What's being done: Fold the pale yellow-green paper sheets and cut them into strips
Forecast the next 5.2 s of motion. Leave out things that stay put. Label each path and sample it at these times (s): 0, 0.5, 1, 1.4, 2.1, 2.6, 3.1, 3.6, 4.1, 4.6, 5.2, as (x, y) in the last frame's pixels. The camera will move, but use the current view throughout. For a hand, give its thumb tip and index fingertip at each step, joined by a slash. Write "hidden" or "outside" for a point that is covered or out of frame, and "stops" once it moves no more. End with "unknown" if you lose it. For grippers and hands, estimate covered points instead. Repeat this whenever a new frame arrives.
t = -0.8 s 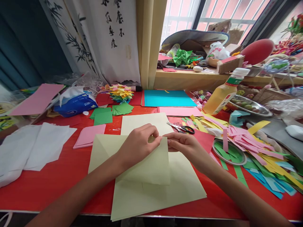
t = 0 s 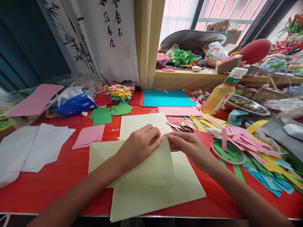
creased pale yellow-green paper sheet: (136, 168) (138, 169) (139, 170) (141, 172) (162, 129) (164, 126) (164, 128) (166, 128) (167, 128) (154, 139) (154, 137)
left hand: (160, 138)/(159, 142) (162, 138)/(160, 141) (161, 138)/(162, 139) (162, 139)/(165, 137) (136, 120)/(133, 122) (136, 116)/(133, 121) (136, 117)/(134, 118) (136, 115)/(139, 109) (135, 115)/(140, 109) (131, 125)/(135, 124) (159, 155)/(168, 153)
right hand: (169, 137)/(158, 137) (168, 137)/(160, 137) (168, 136)/(161, 138) (169, 135)/(164, 140) (195, 115)/(190, 117) (199, 115)/(193, 115) (199, 115)/(192, 113) (199, 113)/(194, 114) (199, 113)/(194, 114) (180, 125)/(177, 129) (178, 127)/(176, 131)

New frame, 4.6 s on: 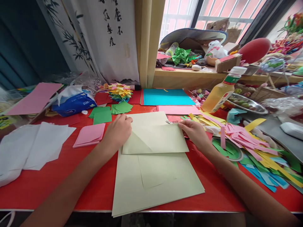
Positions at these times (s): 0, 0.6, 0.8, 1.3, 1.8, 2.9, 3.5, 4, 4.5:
creased pale yellow-green paper sheet: (154, 137) (154, 136) (154, 136) (153, 136) (152, 136) (152, 141) (152, 141) (154, 139) (147, 123)
left hand: (132, 123)/(136, 123) (159, 152)/(168, 150) (158, 152)/(170, 152) (158, 154)/(170, 151) (163, 161)/(170, 150) (133, 170)/(135, 154) (131, 169)/(117, 162) (153, 151)/(157, 152) (128, 110)/(129, 116)
right hand: (179, 124)/(177, 127) (178, 125)/(176, 129) (178, 125)/(176, 129) (179, 124)/(176, 128) (177, 168)/(171, 150) (189, 166)/(182, 152) (191, 167)/(186, 153) unknown

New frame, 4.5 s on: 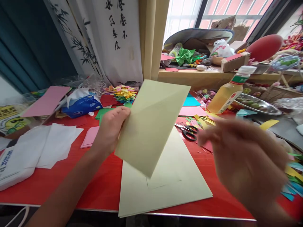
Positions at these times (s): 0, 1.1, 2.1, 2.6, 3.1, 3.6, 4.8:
creased pale yellow-green paper sheet: (151, 125) (141, 185) (149, 181) (157, 170) (166, 154) (170, 145) (140, 186)
left hand: (133, 112)/(134, 118) (160, 139)/(160, 140) (161, 142)/(160, 145) (158, 142)/(159, 142) (156, 139)/(154, 140) (144, 139)/(144, 141) (161, 143)/(163, 145)

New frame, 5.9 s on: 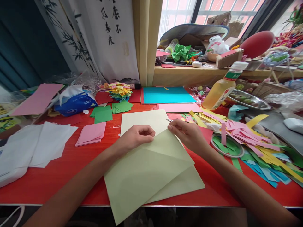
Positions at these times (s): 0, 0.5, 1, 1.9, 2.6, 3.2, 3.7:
creased pale yellow-green paper sheet: (148, 169) (160, 156) (170, 134) (158, 171) (158, 172) (154, 169) (147, 157)
left hand: (153, 139)/(152, 140) (149, 138)/(148, 139) (140, 122)/(141, 120) (144, 123)/(143, 126) (142, 123)/(143, 127) (139, 123)/(140, 128) (126, 118)/(129, 121)
right hand: (171, 128)/(172, 132) (182, 118)/(182, 123) (194, 111)/(193, 116) (153, 124)/(150, 126) (146, 126)/(144, 130) (148, 131)/(145, 133) (148, 134)/(146, 138)

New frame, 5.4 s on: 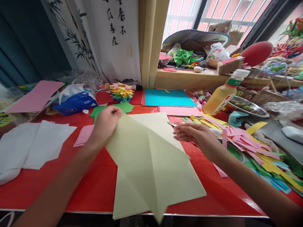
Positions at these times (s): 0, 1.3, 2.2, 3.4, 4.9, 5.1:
creased pale yellow-green paper sheet: (147, 161) (152, 182) (140, 161) (159, 179) (149, 177) (149, 179)
left hand: (121, 113)/(122, 115) (139, 128)/(140, 133) (121, 116)/(124, 118) (143, 127)/(143, 132) (135, 125)/(136, 130) (135, 125)/(136, 130)
right hand: (180, 127)/(175, 130) (149, 136)/(146, 141) (150, 143)/(148, 148) (151, 134)/(150, 145) (148, 140)/(151, 146) (149, 142)/(153, 147)

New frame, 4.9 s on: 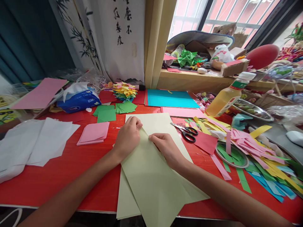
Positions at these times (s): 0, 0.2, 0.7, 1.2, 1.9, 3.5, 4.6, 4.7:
creased pale yellow-green paper sheet: (152, 178) (153, 179) (150, 168) (146, 158) (158, 173) (160, 165) (163, 138) (163, 139)
left hand: (139, 125)/(140, 130) (139, 125)/(140, 129) (133, 120)/(134, 124) (123, 117)/(125, 118) (161, 145)/(161, 147) (177, 151)/(176, 133) (141, 119)/(140, 119) (140, 120)/(139, 120)
right hand: (152, 140)/(155, 146) (153, 142)/(157, 148) (160, 147)/(157, 154) (171, 155)/(171, 164) (186, 165)/(186, 173) (176, 132)/(180, 143) (199, 124)/(208, 132) (199, 122)/(207, 132)

